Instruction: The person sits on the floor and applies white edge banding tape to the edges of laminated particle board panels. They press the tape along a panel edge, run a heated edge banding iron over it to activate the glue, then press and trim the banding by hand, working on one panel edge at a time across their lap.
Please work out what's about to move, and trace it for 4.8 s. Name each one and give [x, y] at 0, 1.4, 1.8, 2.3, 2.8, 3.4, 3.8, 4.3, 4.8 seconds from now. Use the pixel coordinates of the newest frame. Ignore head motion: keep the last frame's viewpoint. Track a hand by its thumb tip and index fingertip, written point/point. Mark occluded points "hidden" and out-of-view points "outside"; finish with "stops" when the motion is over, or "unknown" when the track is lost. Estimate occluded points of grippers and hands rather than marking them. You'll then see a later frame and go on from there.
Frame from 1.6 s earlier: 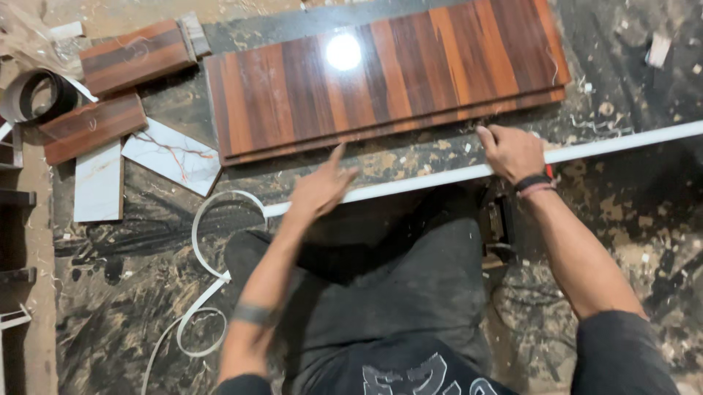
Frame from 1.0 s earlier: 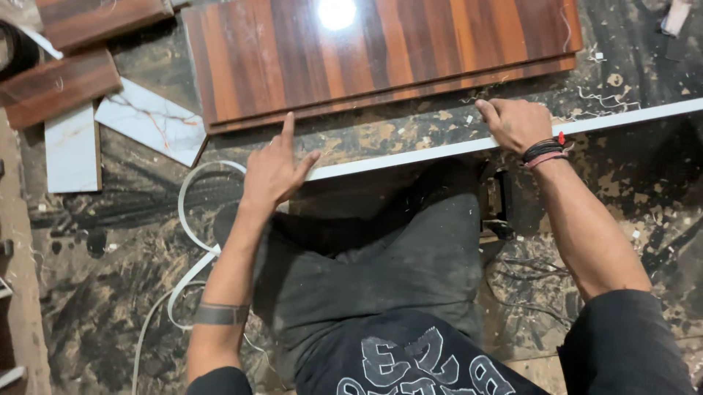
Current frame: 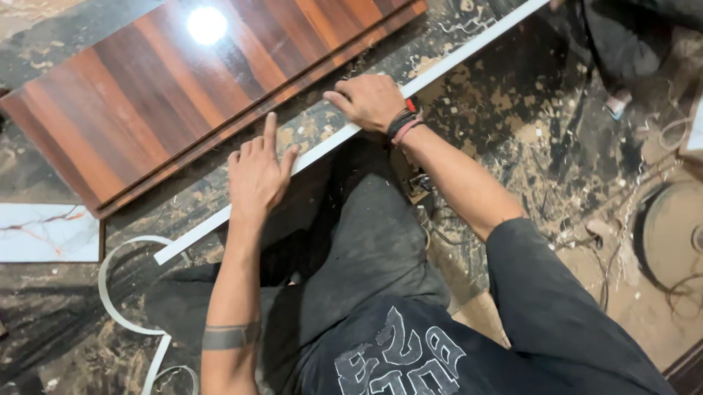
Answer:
dark marbled panel with white edge: [357, 129] [382, 114] [365, 106] [368, 104] [339, 138] [353, 78] stops
red-brown striped wood-grain panel: [214, 71] [214, 71] [214, 71] [214, 71] [214, 71] [214, 71] [214, 71] [214, 71] [230, 72]
left hand: [294, 151]/[261, 115] [327, 127]/[300, 105] [194, 196]/[180, 189] [221, 161]/[230, 141] [263, 219]/[260, 217] [274, 226]/[270, 224] [277, 228]/[270, 224] [274, 233]/[265, 234] [273, 238]/[265, 236]
right hand: [328, 96]/[345, 99] [348, 98]/[363, 98] [332, 94]/[340, 91] [263, 200]/[257, 173] [279, 215]/[270, 210] [295, 235]/[297, 229] [294, 237]/[288, 222] [244, 178]/[235, 148] [241, 149]/[214, 90]

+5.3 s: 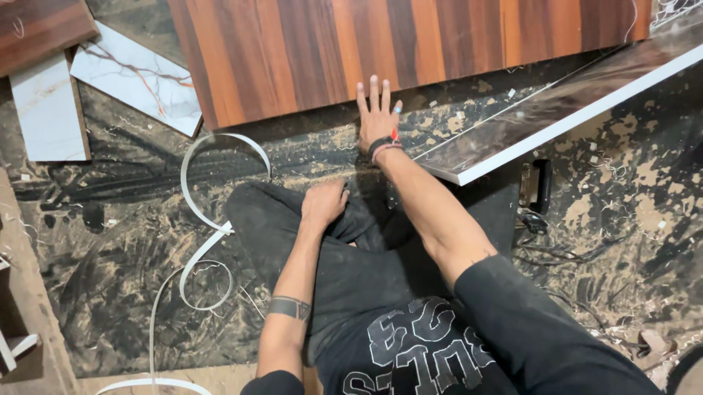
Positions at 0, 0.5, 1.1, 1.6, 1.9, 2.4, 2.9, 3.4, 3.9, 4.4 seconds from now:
red-brown striped wood-grain panel: [412, 46] [407, 61] [398, 104] [420, 126] [399, 191] [344, 193] [347, 189] [360, 194] [375, 184] [400, 146]
left hand: [351, 189]/[343, 182] [292, 102]/[303, 108] [256, 152]/[266, 163] [247, 185]/[261, 198] [235, 204]/[248, 215] [208, 169]/[229, 172] [308, 165]/[300, 158] [329, 168]/[325, 145] [310, 175]/[320, 155] [314, 157]/[293, 138]
right hand: [363, 123]/[356, 68] [358, 211]/[359, 185] [400, 131]/[392, 101] [418, 118]/[411, 104] [426, 169]/[417, 162] [421, 145]/[415, 137] [372, 154]/[379, 134] [362, 169]/[364, 132] [403, 158]/[416, 138] [575, 112]/[586, 98]

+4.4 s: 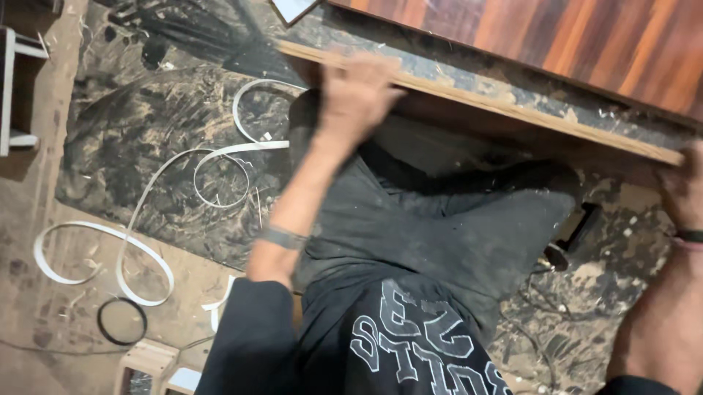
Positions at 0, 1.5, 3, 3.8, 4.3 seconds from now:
red-brown striped wood-grain panel: [494, 115] [572, 157] [353, 67] [361, 84] [360, 88]
left hand: [399, 95]/[394, 63] [554, 137]/[562, 110] [379, 71]/[367, 62] [343, 67]/[322, 57] [343, 74]/[324, 60]
right hand: [641, 176]/[661, 167] [562, 134]/[573, 125] [453, 107]/[462, 88] [425, 103]/[429, 96] [420, 111]/[427, 96]

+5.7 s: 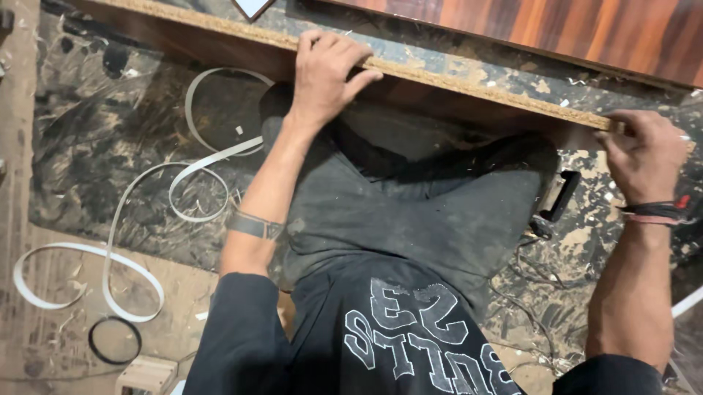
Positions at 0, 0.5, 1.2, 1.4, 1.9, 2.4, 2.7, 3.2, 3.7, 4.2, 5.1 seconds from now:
red-brown striped wood-grain panel: [335, 64] [376, 76] [404, 84] [397, 83] [404, 83] [407, 83] [409, 83] [419, 91] [487, 111] [482, 111] [478, 110]
left hand: [377, 75]/[366, 54] [394, 83]/[383, 59] [360, 75]/[353, 52] [300, 58]/[292, 37] [292, 58]/[286, 39] [299, 60]/[288, 40] [301, 60]/[288, 41] [360, 78]/[348, 59] [433, 111]/[431, 87] [434, 107]/[429, 89] [432, 113]/[438, 90]
right hand: [598, 136]/[609, 126] [446, 106]/[464, 82] [444, 94]/[456, 82] [444, 94]/[456, 82] [444, 95]/[456, 82] [442, 95]/[455, 84] [443, 96]/[455, 83] [496, 115]/[516, 106] [445, 114]/[463, 98] [441, 110]/[462, 99] [448, 111]/[465, 100]

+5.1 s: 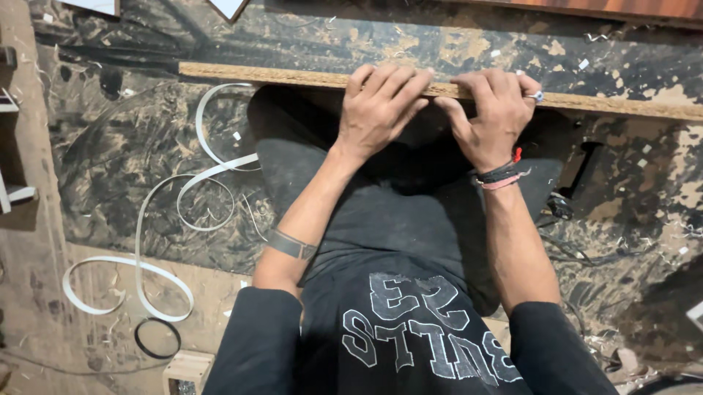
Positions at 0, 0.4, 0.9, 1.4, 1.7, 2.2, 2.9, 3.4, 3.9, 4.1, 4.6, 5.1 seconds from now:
red-brown striped wood-grain panel: [472, 93] [470, 94] [468, 94] [473, 95] [475, 94] [478, 96] [475, 91] [473, 91] [487, 95] [496, 97] [521, 98] [453, 78]
left hand: [423, 101]/[426, 76] [420, 108]/[420, 93] [417, 104]/[419, 89] [423, 98]/[422, 78] [424, 101]/[421, 75] [423, 98]/[420, 76] [435, 94]/[429, 67] [437, 96]/[436, 56] [419, 107]/[428, 58] [416, 104]/[422, 56] [410, 109]/[419, 62] [391, 81]/[386, 60]
right hand: [440, 97]/[457, 83] [448, 87]/[456, 88] [448, 82]/[459, 84] [436, 100]/[454, 83] [436, 101]/[454, 83] [436, 100]/[455, 82] [457, 98]/[468, 79] [455, 103]/[468, 66] [435, 101]/[475, 33] [420, 108]/[463, 37] [414, 109]/[455, 47] [440, 100]/[481, 44]

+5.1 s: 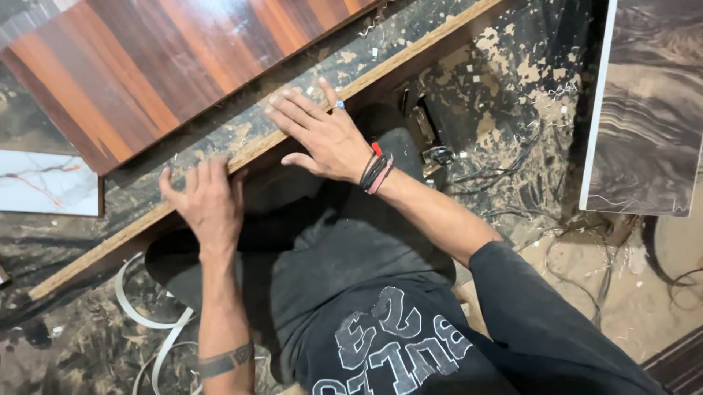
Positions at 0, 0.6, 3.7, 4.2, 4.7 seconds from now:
red-brown striped wood-grain panel: [280, 137] [201, 186] hidden hidden [249, 170]
long curled white edge banding strip: [174, 335] [174, 335] [174, 335] [174, 345] outside
left hand: [242, 171]/[224, 161] [96, 270]/[61, 259] [201, 288]/[178, 289] [212, 310]/[198, 299] [134, 288]/[118, 286]
right hand: [282, 159]/[272, 106] [294, 140]/[296, 92] unknown

